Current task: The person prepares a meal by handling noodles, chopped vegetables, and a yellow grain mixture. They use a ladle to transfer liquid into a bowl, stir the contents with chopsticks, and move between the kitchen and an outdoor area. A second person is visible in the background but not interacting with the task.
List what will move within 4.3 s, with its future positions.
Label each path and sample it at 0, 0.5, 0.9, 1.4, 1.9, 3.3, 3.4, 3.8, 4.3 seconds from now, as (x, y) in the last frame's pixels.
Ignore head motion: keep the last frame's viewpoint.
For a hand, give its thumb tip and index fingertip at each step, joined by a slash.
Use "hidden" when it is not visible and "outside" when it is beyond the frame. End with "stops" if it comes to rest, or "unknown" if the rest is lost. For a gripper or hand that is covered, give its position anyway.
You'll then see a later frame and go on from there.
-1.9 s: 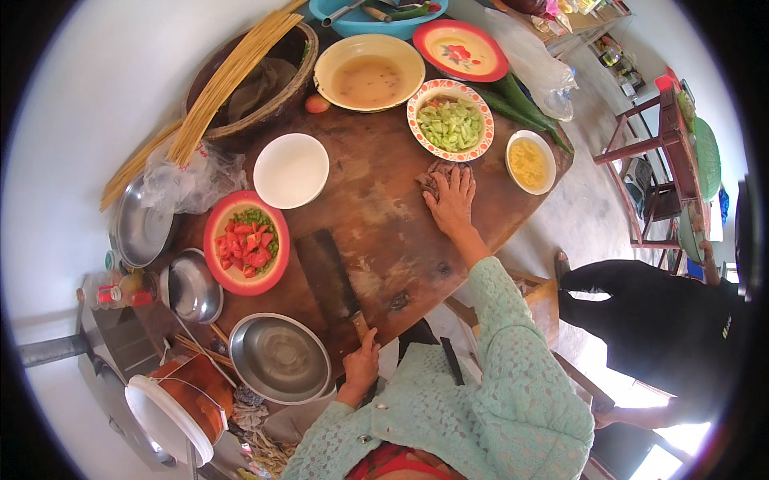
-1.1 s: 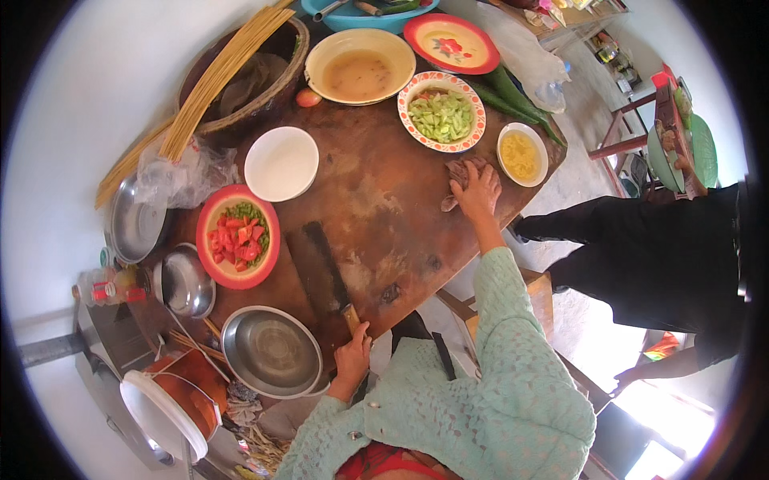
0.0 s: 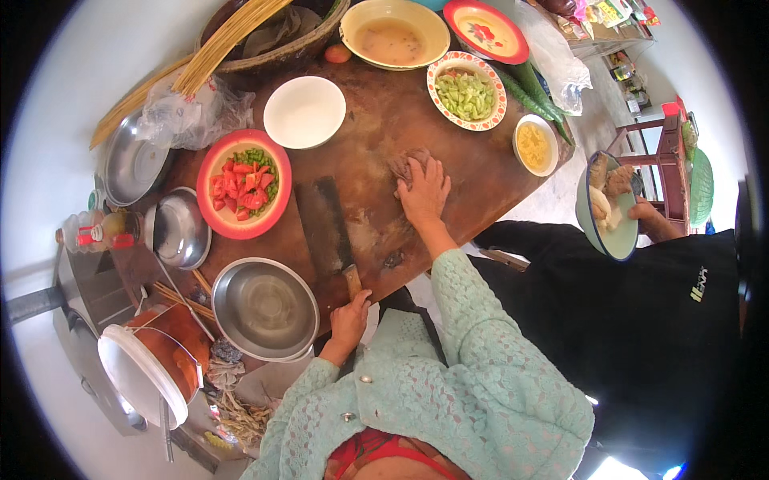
brown cleaning rag: (408, 166) (432, 308) (391, 178) (400, 236) (412, 318) (372, 290) (380, 289) (386, 260) (376, 266)
left hand: (368, 304)/(368, 292) (375, 303)/(374, 292) (373, 303)/(372, 295) (371, 303)/(371, 296) (380, 302)/(381, 296) (364, 315)/(366, 309) (362, 314)/(362, 311) (362, 314)/(363, 323) (355, 300)/(357, 320)
right hand: (404, 184)/(415, 161) (435, 298)/(443, 286) (387, 195)/(394, 175) (398, 262)/(402, 238) (413, 327)/(414, 314) (381, 297)/(373, 283) (385, 294)/(378, 281) (389, 269)/(387, 253) (390, 266)/(383, 248)

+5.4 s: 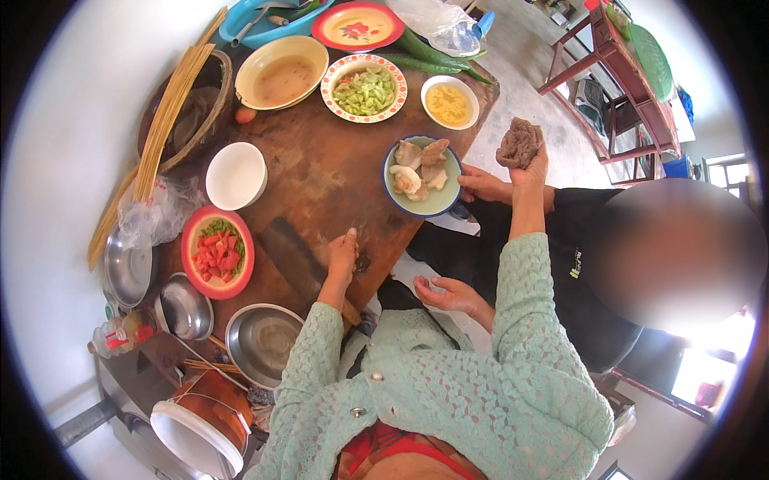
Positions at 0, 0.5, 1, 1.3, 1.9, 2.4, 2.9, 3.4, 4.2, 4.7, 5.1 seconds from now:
brown cleaning rag: (519, 144) (484, 157) (458, 149) (459, 150) (463, 145) (460, 146) (461, 142) (471, 127) (426, 186) (391, 256) (375, 291)
white bowl of yellow noodle soup: (449, 103) (449, 103) (449, 103) (449, 103) (447, 101) (445, 100) (446, 97) (448, 81) (365, 145) (308, 232) (288, 275)
left hand: (353, 228)/(355, 247) (353, 217)/(352, 236) (355, 220)/(354, 239) (357, 220)/(354, 239) (357, 221)/(359, 241) (357, 222)/(358, 241) (358, 223)/(360, 242) (359, 220)/(362, 240) (324, 217)/(340, 226) (273, 259)/(312, 253) (270, 292)/(302, 269)
right hand: (538, 135)/(526, 124) (488, 141)/(484, 137) (464, 134)/(459, 134) (460, 131)/(455, 132) (461, 125)/(456, 127) (458, 126)/(455, 128) (459, 122)/(457, 125) (468, 101)/(460, 109) (408, 153)/(401, 157) (366, 233)/(356, 219) (351, 266)/(343, 255)

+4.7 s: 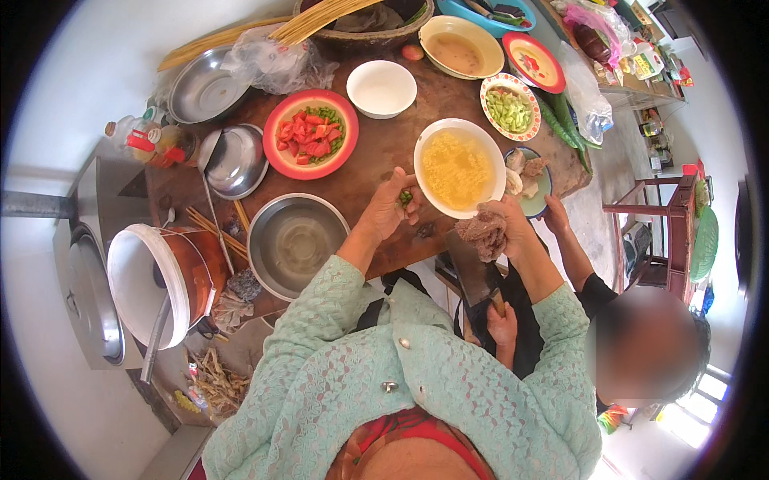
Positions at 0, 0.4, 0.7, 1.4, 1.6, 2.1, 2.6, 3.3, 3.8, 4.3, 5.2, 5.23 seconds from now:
brown cleaning rag: (483, 234) (456, 252) (443, 259) (414, 277) (409, 281) (424, 193) (386, 178) (392, 178) stops
white bowl of yellow noodle soup: (459, 168) (426, 185) (408, 193) (375, 205) (364, 211) (342, 236) (324, 256) (289, 289) (266, 328) (261, 342) (258, 363) (257, 363)
steel basin with water: (298, 245) (298, 245) (298, 245) (298, 245) (298, 245) (298, 245) (298, 245) (295, 225) (303, 243) (321, 235) (338, 219) (334, 217)
left hand: (394, 168)/(421, 189) (368, 193)/(402, 196) (364, 210)/(391, 204) (327, 226)/(361, 204) (320, 230)/(351, 212) (304, 262)/(335, 246) (292, 284)/(316, 260) (261, 326)/(274, 287) (247, 368)/(250, 322) (245, 377)/(248, 334) (250, 398)/(253, 359) (249, 398)/(253, 359)
right hand: (481, 203)/(474, 190) (455, 219)/(448, 208) (440, 227)/(431, 215) (413, 238)/(405, 222) (407, 245)/(400, 225) (434, 172)/(423, 167) (386, 198)/(397, 176) (348, 247)/(346, 241) (341, 239)/(338, 240) (361, 228)/(359, 233) (361, 210)/(361, 200) (345, 221)/(344, 212)

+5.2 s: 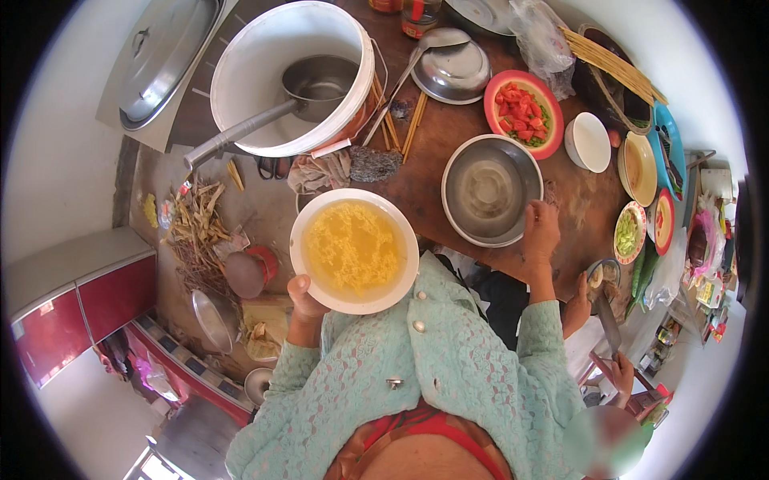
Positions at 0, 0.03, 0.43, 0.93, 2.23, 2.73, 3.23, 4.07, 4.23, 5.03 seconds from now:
white bowl of yellow noodle soup: (354, 251) (354, 251) (340, 250) (341, 251) (354, 229) (369, 231) (405, 224) (489, 289) (492, 289) (493, 320)
pair of wooden chopsticks: (415, 126) (415, 126) (415, 126) (415, 126) (424, 142) (446, 204) (538, 301) (507, 351) (502, 355) (469, 387)
left hand: (305, 278)/(329, 238) (304, 277)/(329, 238) (293, 277)/(319, 238) (295, 280)/(319, 244) (301, 248)/(333, 220) (319, 247)/(355, 213) (352, 231)/(387, 203) (465, 289)/(487, 263) (472, 281)/(488, 263) (476, 290)/(484, 302)
right hand: (523, 205)/(527, 199) (509, 202)/(512, 195) (412, 148)/(411, 147) (412, 147)/(413, 146) (413, 205)/(415, 202) (441, 236)/(434, 225) (547, 283)/(546, 276) (510, 334)/(502, 333) (505, 340)/(495, 338) (477, 383)/(467, 380)

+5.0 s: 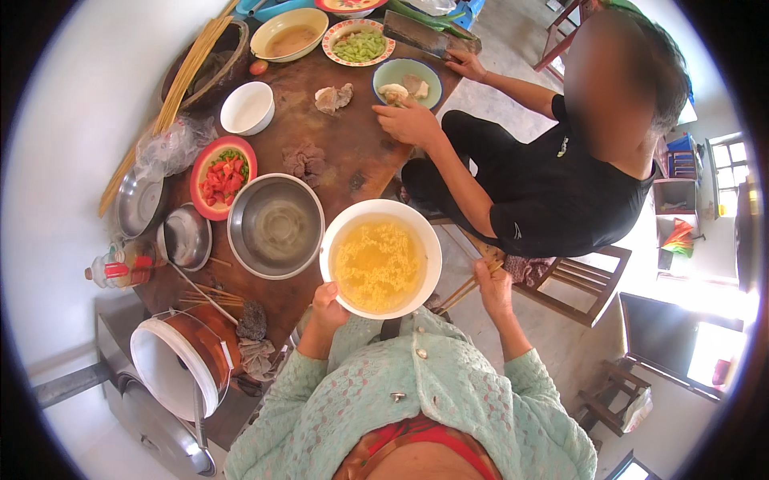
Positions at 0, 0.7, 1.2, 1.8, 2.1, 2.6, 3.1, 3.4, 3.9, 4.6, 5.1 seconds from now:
white bowl of yellow noodle soup: (380, 258) (461, 274) (494, 288) (529, 302) (561, 314) (602, 335) (633, 359) (642, 346) (654, 326) (667, 296) (677, 265)
pair of wooden chopsticks: (469, 286) (519, 329) (527, 341) (568, 380) (550, 395) (545, 421) (597, 404) (636, 380) (595, 411) (663, 327) (645, 351)
left hand: (328, 285)/(360, 265) (422, 281)/(444, 260) (465, 291)/(476, 268) (513, 298)/(518, 279) (545, 295)/(548, 302) (601, 328)/(596, 321) (637, 355)/(631, 348) (640, 340)/(635, 341) (654, 318)/(648, 322) (669, 292)/(663, 290) (680, 258)/(673, 258)
right hand: (481, 263)/(479, 271) (538, 308)/(524, 323) (532, 331)/(515, 340) (583, 375)/(570, 375) (568, 397)/(556, 393) (557, 427)/(549, 423) (604, 403)/(598, 401) (641, 379)/(635, 378) (602, 410)/(598, 409) (665, 325)/(662, 325) (647, 347)/(643, 349)

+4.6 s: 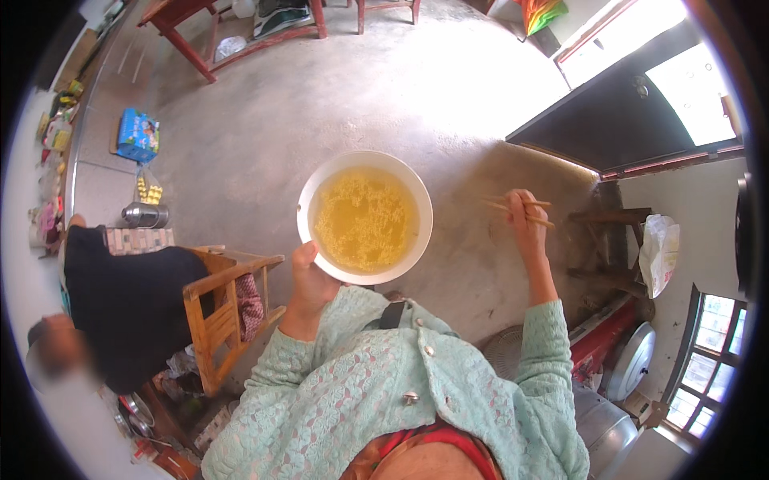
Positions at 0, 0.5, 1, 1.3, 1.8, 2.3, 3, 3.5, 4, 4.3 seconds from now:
white bowl of yellow noodle soup: (364, 217) (399, 94) (432, 25) (451, 6) outside outside outside (597, 15) (618, 34) (623, 42)
pair of wooden chopsticks: (518, 208) (541, 247) (543, 127) (535, 73) (557, 86) (560, 51) (590, 74) (613, 71) (634, 50) (638, 57)
left hand: (311, 241)/(343, 218) (351, 99)/(376, 98) (400, 11)/(414, 23) outside/(435, 6) outside outside outside outside/(590, 10) (611, 21)/(611, 34) (616, 29)/(616, 41)
right hand: (518, 201)/(513, 204) (540, 239)/(535, 246) (541, 155)/(541, 160) (532, 68)/(532, 71) (553, 80)/(552, 83) (559, 47)/(558, 49) (592, 73)/(591, 74) (623, 76)/(615, 73) (635, 48)/(624, 45) (638, 53)/(627, 51)

